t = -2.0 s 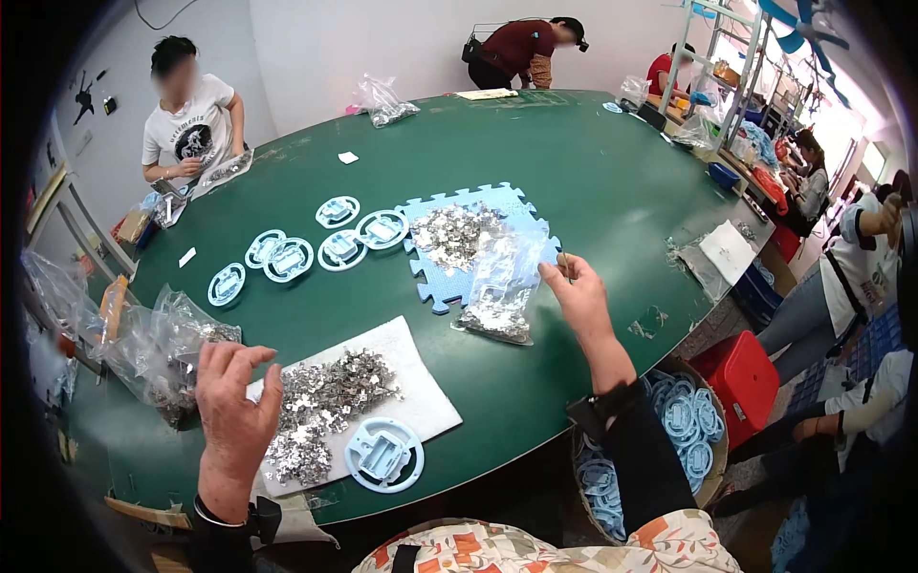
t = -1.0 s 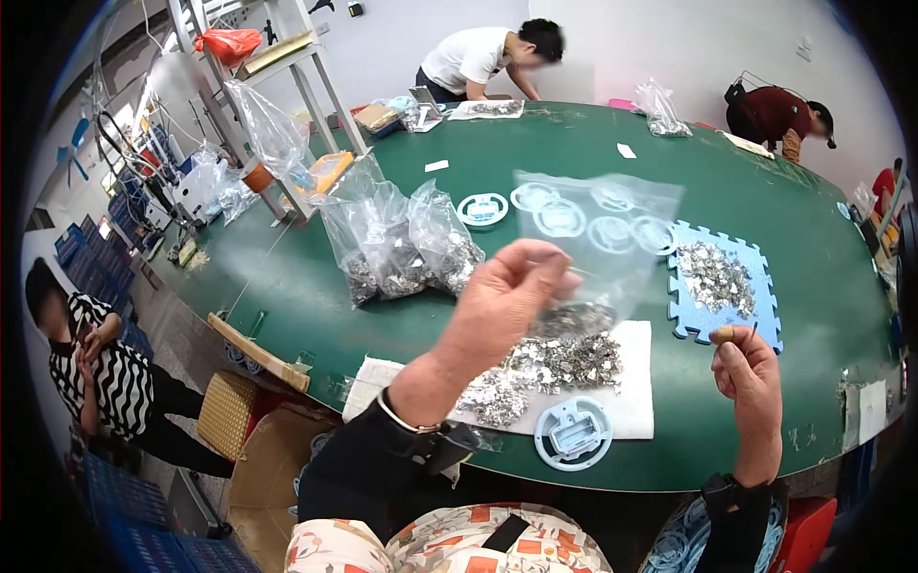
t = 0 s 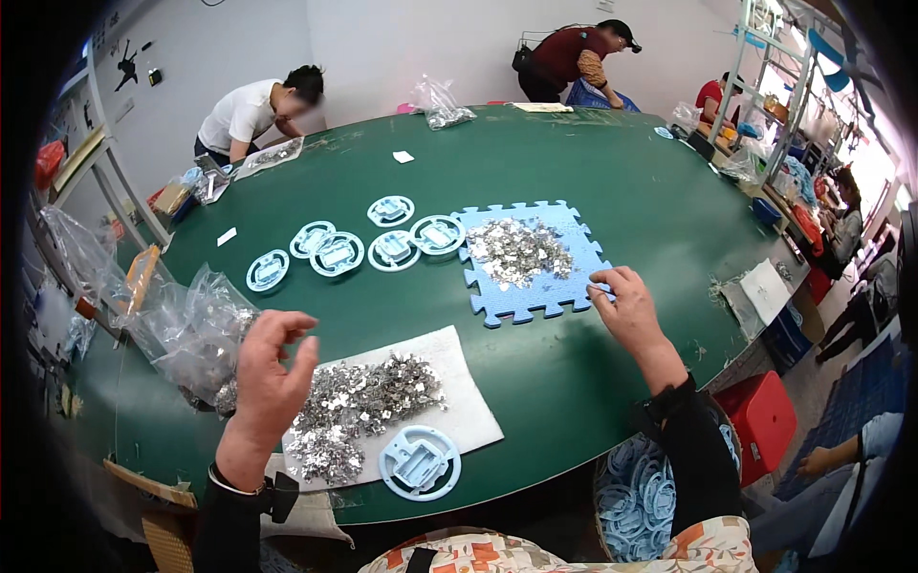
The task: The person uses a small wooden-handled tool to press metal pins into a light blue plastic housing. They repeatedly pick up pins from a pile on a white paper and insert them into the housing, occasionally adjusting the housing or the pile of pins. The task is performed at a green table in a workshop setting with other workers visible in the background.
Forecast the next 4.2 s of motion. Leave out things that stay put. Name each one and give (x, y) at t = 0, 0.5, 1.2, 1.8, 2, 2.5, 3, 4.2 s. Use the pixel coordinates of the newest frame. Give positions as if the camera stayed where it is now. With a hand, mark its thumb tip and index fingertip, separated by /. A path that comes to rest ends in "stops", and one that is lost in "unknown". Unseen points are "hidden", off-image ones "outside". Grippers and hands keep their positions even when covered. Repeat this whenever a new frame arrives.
blue foam mat with metal pins: (531, 258) (530, 260) (587, 285) (585, 286) (590, 289) (607, 287) (597, 283) (597, 283)
light blue round plastic housing: (337, 254) (337, 254) (337, 254) (337, 254) (337, 254) (337, 254) hidden (355, 291)
light blue round plastic housing: (438, 233) (438, 231) (428, 249) stops
light blue round plastic housing: (268, 269) (268, 269) (268, 269) (268, 269) (268, 269) (268, 269) (268, 269) (285, 277)
light blue round plastic housing: (311, 238) (311, 238) (311, 238) (311, 238) (311, 238) (311, 238) hidden (342, 245)
small thin pressing tool: hidden hidden (633, 308) (639, 300) (654, 312) (669, 305) (606, 388) hidden
left hand: (306, 340)/(308, 327) (446, 259)/(451, 236) (415, 276)/(424, 256) (529, 326)/(518, 283) (542, 324)/(526, 280) (546, 306)/(531, 288) (364, 219)/(361, 217) (357, 255)/(334, 246)
right hand: (592, 289)/(595, 280) (573, 304)/(576, 283) (641, 330)/(639, 307) (639, 308)/(646, 299) (654, 319)/(659, 309) (671, 311)/(675, 298) (603, 382)/(601, 370) (556, 427)/(557, 411)

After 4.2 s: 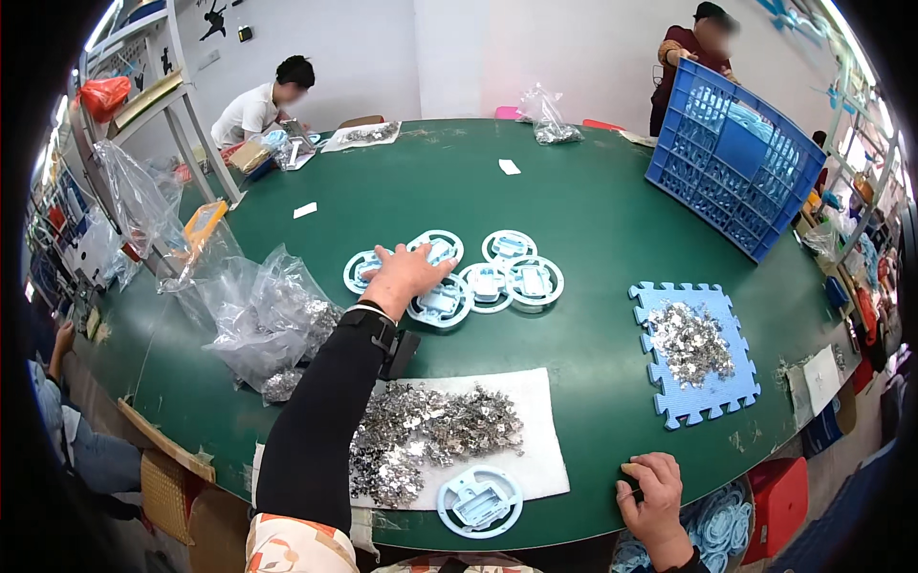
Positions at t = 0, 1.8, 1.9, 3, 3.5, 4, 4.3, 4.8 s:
light blue round plastic housing: (367, 271) (396, 288) stops
light blue round plastic housing: (436, 249) (400, 207) stops
small thin pressing tool: hidden hidden hidden (560, 480) (552, 483) (542, 473) (506, 489) (506, 491)
left hand: (452, 264)/(425, 248) (460, 563)/(457, 549) (458, 564)/(456, 550) (451, 506)/(466, 488) (473, 509)/(480, 477) (489, 509)/(484, 473) stops
right hand: (621, 488)/(628, 473) (499, 515)/(498, 478) (495, 516)/(495, 478) (521, 491)/(517, 477) (509, 498)/(502, 496) (538, 487)/(535, 477) (530, 512)/(512, 490) (531, 517)/(518, 494)

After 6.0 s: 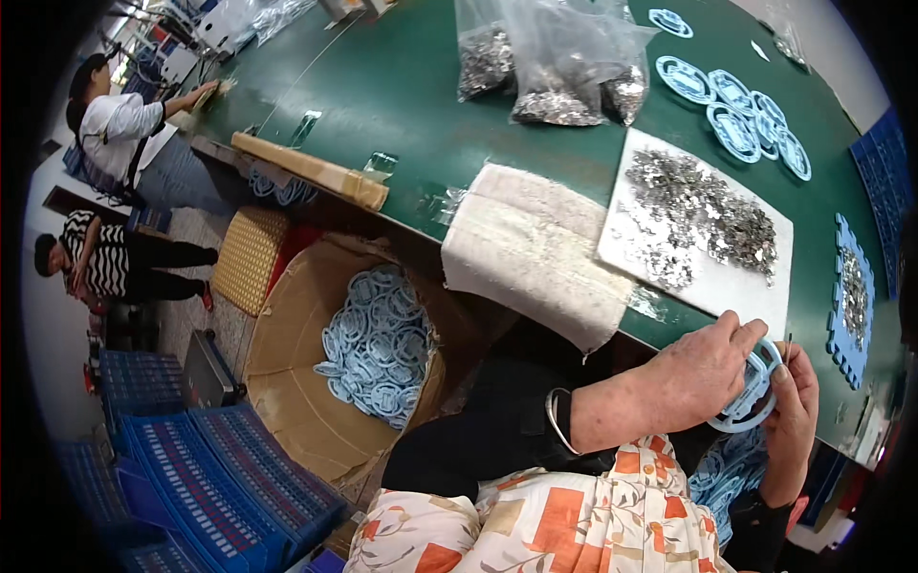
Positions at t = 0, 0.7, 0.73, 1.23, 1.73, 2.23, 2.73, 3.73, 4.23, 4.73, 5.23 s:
light blue round plastic housing: (744, 384) (684, 316) (687, 317) (711, 330) (592, 268) (361, 285) hidden hidden hidden hidden hidden
light blue round plastic housing: (733, 132) (733, 132) (733, 132) (733, 132) (733, 132) (733, 132) (733, 132) (737, 218) (720, 348) (732, 342) (733, 339)
small thin pressing tool: (787, 351) (759, 302) (758, 302) (781, 297) (796, 339) (799, 346) (782, 347) (792, 316) (781, 299) (784, 302) (794, 282)
left hand: (737, 365)/(751, 325) (692, 309)/(730, 301) (693, 310)/(730, 304) (717, 328)/(741, 317) (571, 209)/(661, 236) (346, 292)/(328, 264) (545, 163)/(536, 132) (729, 173)/(739, 172) (733, 301)/(736, 309) (758, 296)/(746, 300) (746, 291)/(744, 294)
right hand: (783, 360)/(771, 354) (731, 321)/(740, 310) (731, 322)/(740, 311) (742, 322)/(753, 318) (795, 340)/(785, 346) (794, 345)/(781, 352) (783, 347)/(776, 350) (784, 318)/(789, 312) (767, 308)/(777, 299) (768, 314)/(771, 303) (776, 297)/(767, 301)

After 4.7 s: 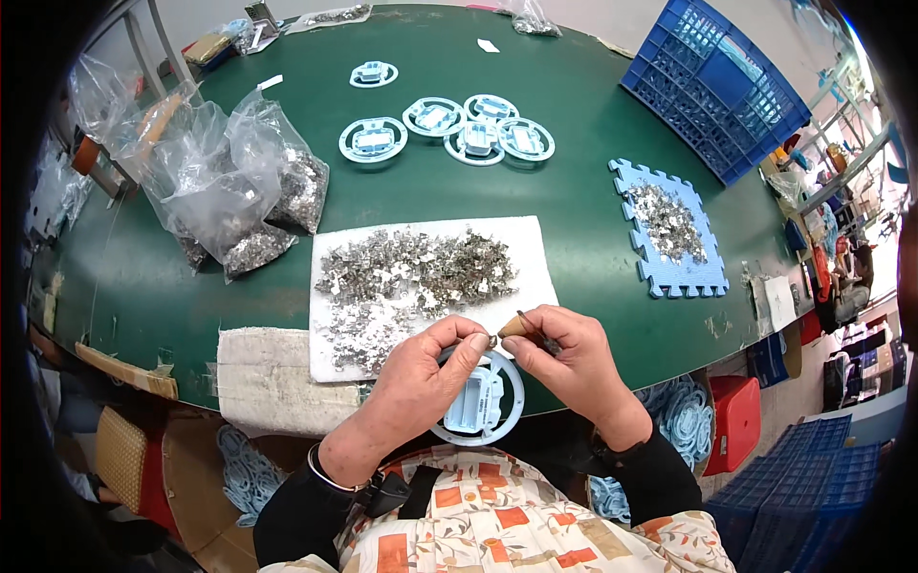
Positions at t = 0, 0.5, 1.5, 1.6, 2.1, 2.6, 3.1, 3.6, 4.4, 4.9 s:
light blue round plastic housing: (475, 397) (483, 387) (489, 349) (489, 345) (485, 364) (485, 390) (488, 389) (484, 385) (494, 411) (466, 422)
small thin pressing tool: (528, 324) (534, 296) (559, 338) (560, 334) (564, 357) (508, 373) (532, 350) (577, 333) (545, 325) (458, 315)
left hand: (482, 342)/(483, 344) (474, 339)/(484, 335) (469, 347)/(469, 310) (484, 365)/(474, 306) (493, 369)/(484, 313) (494, 396)/(495, 348) (495, 385)/(501, 348) (476, 353)/(494, 336) (489, 404)/(495, 364) (453, 396)/(473, 377)
right hand: (511, 347)/(511, 334) (513, 326)/(508, 331) (536, 365)/(531, 367) (539, 361)/(533, 362) (554, 372)/(557, 365) (515, 377)/(523, 369) (515, 361)/(518, 360) (538, 345)/(518, 353) (527, 340)/(527, 319) (455, 321)/(464, 316)

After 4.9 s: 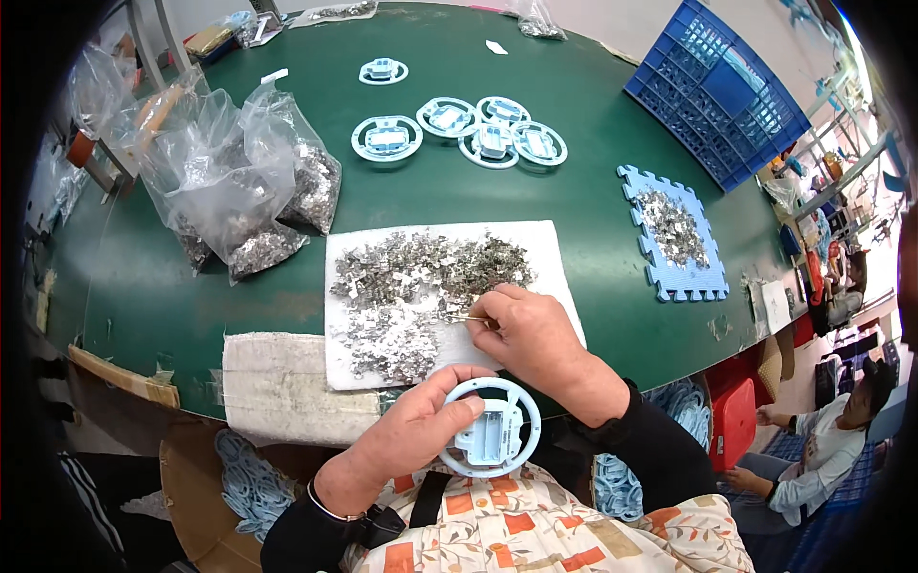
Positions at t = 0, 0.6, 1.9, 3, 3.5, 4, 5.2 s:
light blue round plastic housing: (489, 427) (485, 426) (486, 431) (478, 403) (475, 377) (502, 331) (498, 336)
small thin pressing tool: (478, 319) (467, 302) (430, 266) (512, 314) (547, 323) hidden (564, 339)
left hand: (476, 402)/(492, 381) (470, 394)/(491, 381) (473, 394)/(498, 388) (479, 344)/(485, 345) (455, 332)/(473, 316) (491, 319)/(485, 275) (491, 359)/(475, 312)
right hand: (475, 326)/(483, 320) (476, 317)/(476, 303) (438, 284)/(440, 277) (497, 336)/(494, 337) (544, 331)/(540, 336) (555, 355)/(557, 353) (542, 369)/(539, 371)

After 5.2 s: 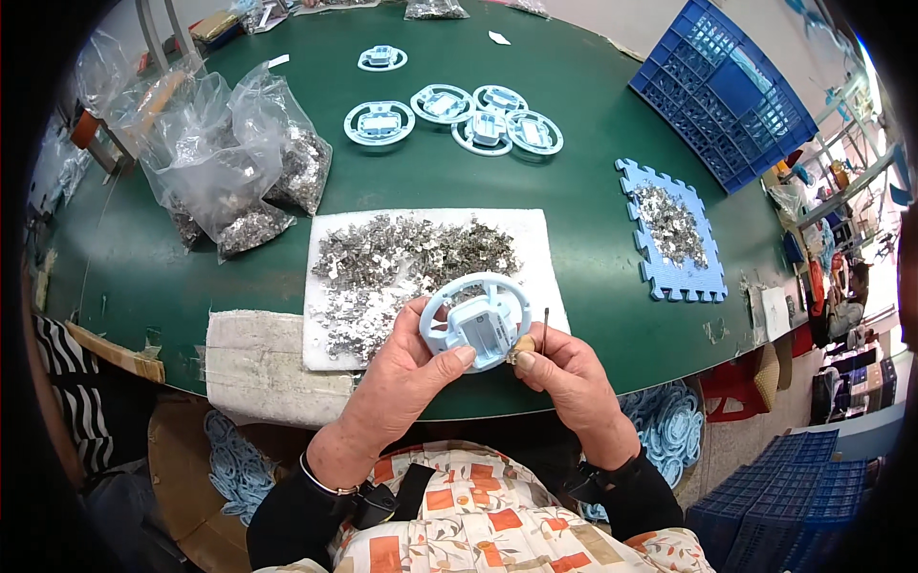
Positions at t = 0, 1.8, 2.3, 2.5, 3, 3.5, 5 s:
light blue round plastic housing: (475, 322) (446, 391) (430, 424) (435, 424) (432, 424) (432, 422) (403, 378)
small thin pressing tool: (545, 329) (553, 311) (469, 288) (473, 265) (471, 348) (431, 212) (415, 199)
left hand: (465, 345)/(453, 298) (454, 378)/(448, 341) (436, 426)/(441, 391) (440, 424)/(446, 390) (441, 412)/(451, 391) (436, 397)/(449, 385) (400, 276)/(419, 279)
right hand: (521, 360)/(518, 362) (536, 337)/(538, 339) (482, 301)/(480, 291) (484, 286)/(479, 272) (472, 356)/(470, 340) (439, 223)/(439, 216) (416, 231)/(427, 231)

